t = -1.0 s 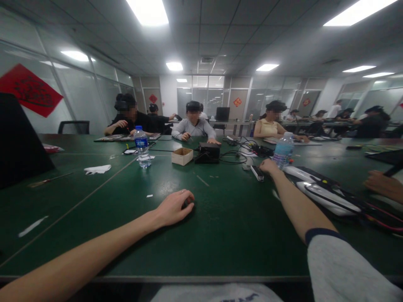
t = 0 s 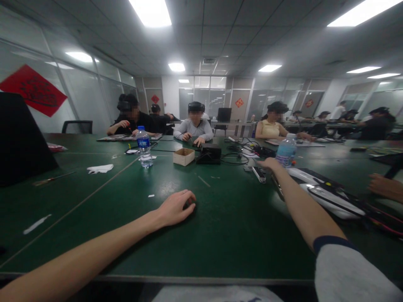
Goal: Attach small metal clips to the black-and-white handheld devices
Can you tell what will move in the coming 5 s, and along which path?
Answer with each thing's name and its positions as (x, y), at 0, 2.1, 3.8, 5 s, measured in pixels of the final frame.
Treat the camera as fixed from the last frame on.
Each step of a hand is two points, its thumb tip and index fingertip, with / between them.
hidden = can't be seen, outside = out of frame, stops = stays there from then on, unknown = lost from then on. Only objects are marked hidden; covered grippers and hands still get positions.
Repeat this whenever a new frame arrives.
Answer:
black-and-white handheld device: (259, 174) (258, 169) hidden (200, 224)
right hand: (254, 165)/(261, 168) (254, 174)/(257, 168) unknown

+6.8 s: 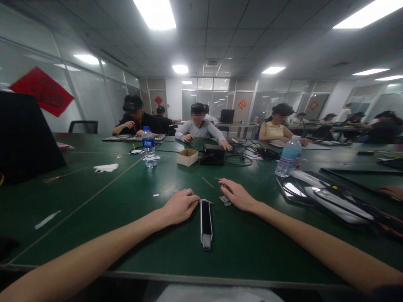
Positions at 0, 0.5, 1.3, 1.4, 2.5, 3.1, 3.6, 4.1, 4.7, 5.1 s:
right hand: (221, 188)/(217, 183) (237, 191)/(229, 188) (240, 193)/(236, 193) (240, 192)/(239, 192) (245, 200)/(245, 199) (246, 199)/(244, 198) (241, 199)/(243, 199) (222, 208)/(222, 208) stops

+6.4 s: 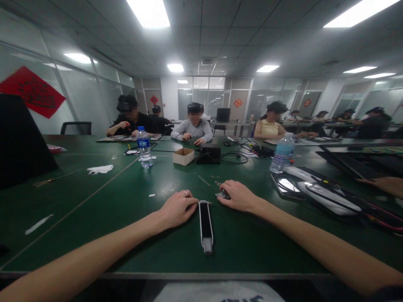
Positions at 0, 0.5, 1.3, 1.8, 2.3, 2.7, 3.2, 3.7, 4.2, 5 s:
bunch of small metal clips: (222, 195) (225, 183) hidden hidden hidden (240, 183) stops
right hand: (218, 198)/(221, 193) (229, 181)/(227, 182) (227, 187)/(228, 188) (230, 190)/(232, 190) (233, 196)/(232, 195) (217, 203)/(213, 202) (212, 207)/(210, 204) (212, 206)/(210, 200) (212, 206)/(212, 204) (225, 187)/(224, 187)

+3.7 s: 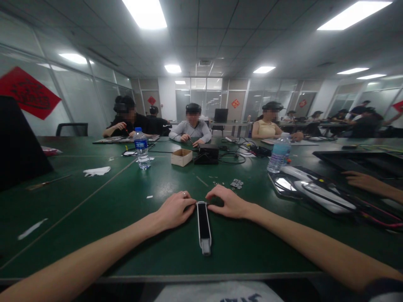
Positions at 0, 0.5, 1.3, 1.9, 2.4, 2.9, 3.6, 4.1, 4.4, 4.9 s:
right hand: (210, 207)/(207, 201) (209, 206)/(209, 204) (222, 187)/(221, 188) (219, 189)/(220, 190) (212, 198)/(213, 199) (210, 205)/(210, 205) (208, 207)/(208, 204) (211, 206)/(210, 205) (217, 198)/(216, 197) (228, 187)/(223, 186)

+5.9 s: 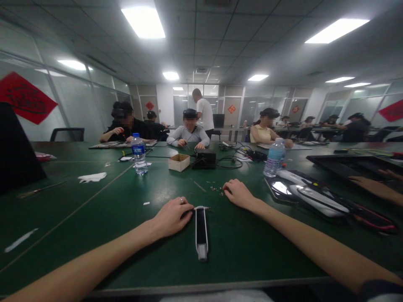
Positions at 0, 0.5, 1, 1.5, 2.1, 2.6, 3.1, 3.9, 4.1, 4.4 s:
right hand: (226, 190)/(224, 191) (223, 193)/(222, 193) (219, 196)/(219, 197) (214, 208)/(213, 208) (213, 210)/(212, 210) (213, 211)/(210, 209) (211, 212)/(209, 209) (213, 203)/(208, 197) (215, 197)/(212, 190) (215, 198)/(213, 188)

